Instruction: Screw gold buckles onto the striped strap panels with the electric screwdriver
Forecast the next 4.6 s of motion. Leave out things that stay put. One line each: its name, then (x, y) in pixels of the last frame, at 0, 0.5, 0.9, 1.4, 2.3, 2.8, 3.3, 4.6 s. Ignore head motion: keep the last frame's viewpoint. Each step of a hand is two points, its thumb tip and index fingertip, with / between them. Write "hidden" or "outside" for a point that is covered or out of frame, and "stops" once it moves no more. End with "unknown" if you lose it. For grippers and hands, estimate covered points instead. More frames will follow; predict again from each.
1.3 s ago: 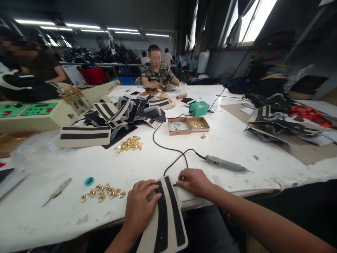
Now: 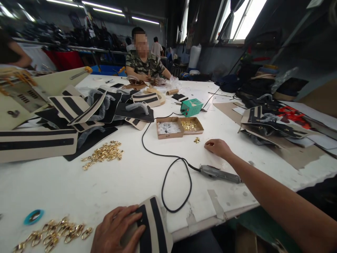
beige and black striped strap panel: (150, 228) outside outside outside outside outside outside outside
grey corded electric screwdriver: (220, 174) (220, 174) (220, 174) (220, 174) (220, 174) (220, 174) (222, 174) (150, 205)
small round-headed gold screw: hidden hidden hidden hidden hidden (142, 226) (142, 229) (131, 241)
left hand: (140, 224)/(140, 213) (143, 232)/(142, 223) (146, 233)/(144, 223) (145, 236)/(143, 224) (144, 235)/(142, 222) (144, 232)/(143, 222) (144, 233)/(143, 223) (146, 236)/(145, 224)
right hand: (207, 146)/(206, 146) (209, 147)/(211, 150) (196, 152)/(199, 153) (145, 228)/(148, 231) (147, 223)/(151, 222) (204, 183)/(205, 169) (224, 181)/(224, 174) (117, 235)/(135, 227)

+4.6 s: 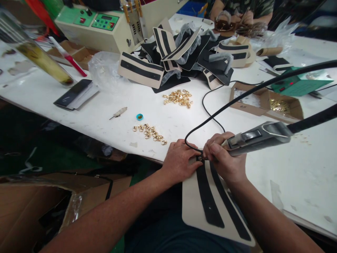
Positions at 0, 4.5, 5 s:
grey corded electric screwdriver: (250, 141) (336, 187) (336, 187)

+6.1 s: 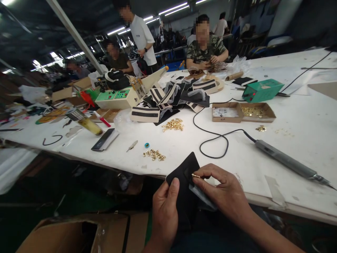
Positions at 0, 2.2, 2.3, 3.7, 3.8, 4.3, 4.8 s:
beige and black striped strap panel: (187, 190) (193, 185) (194, 183) (190, 176) (190, 175) (194, 198) (197, 198)
left hand: (178, 179)/(182, 175) (189, 176)/(174, 155) (191, 173)/(176, 153) (187, 172)/(186, 163) (187, 172)/(186, 163) (192, 168)/(191, 161) (194, 166)/(192, 159)
right hand: (196, 179)/(195, 179) (197, 178)/(189, 178) (197, 174)/(190, 174) (193, 171)/(193, 175) (193, 171)/(194, 174) (199, 168)/(200, 167) (200, 167)/(201, 165)

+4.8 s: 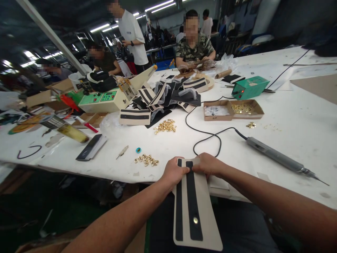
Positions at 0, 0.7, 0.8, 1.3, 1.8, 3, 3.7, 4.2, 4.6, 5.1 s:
beige and black striped strap panel: (194, 205) (192, 204) (193, 205) (193, 179) (191, 174) (193, 203) (195, 207) stops
left hand: (188, 170)/(186, 163) (185, 170)/(184, 153) (188, 171)/(189, 162) (188, 168)/(188, 162) (187, 167)/(186, 161) (190, 173)/(190, 166) stops
right hand: (194, 171)/(196, 169) (194, 170)/(194, 167) (194, 170)/(194, 167) (198, 161)/(198, 157) (274, 129)/(274, 128) (240, 136)/(242, 138) (194, 169)/(195, 172) (191, 168)/(192, 170) stops

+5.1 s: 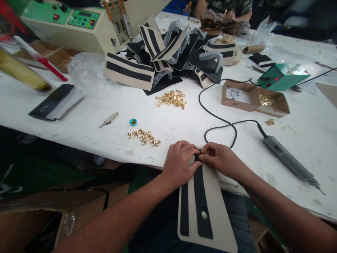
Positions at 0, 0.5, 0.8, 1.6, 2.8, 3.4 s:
beige and black striped strap panel: (203, 204) (204, 201) (202, 197) (203, 201) (205, 206) (205, 206)
grey corded electric screwdriver: (289, 160) (289, 160) (289, 160) (285, 135) (245, 146) (244, 144)
right hand: (200, 158)/(204, 158) (201, 154)/(203, 158) (270, 149)/(279, 140) (264, 133)/(253, 135) (207, 149)/(214, 151) (208, 149)/(213, 153)

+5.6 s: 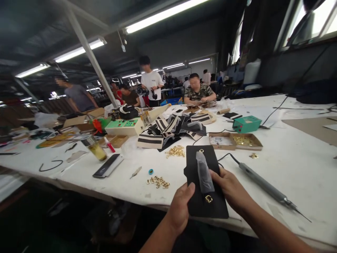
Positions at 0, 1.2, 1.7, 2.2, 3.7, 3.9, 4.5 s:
beige and black striped strap panel: (205, 181) hidden hidden (196, 180) (207, 184) (202, 181) (202, 190)
gold buckle: (202, 150) hidden hidden hidden hidden (196, 158) (195, 170)

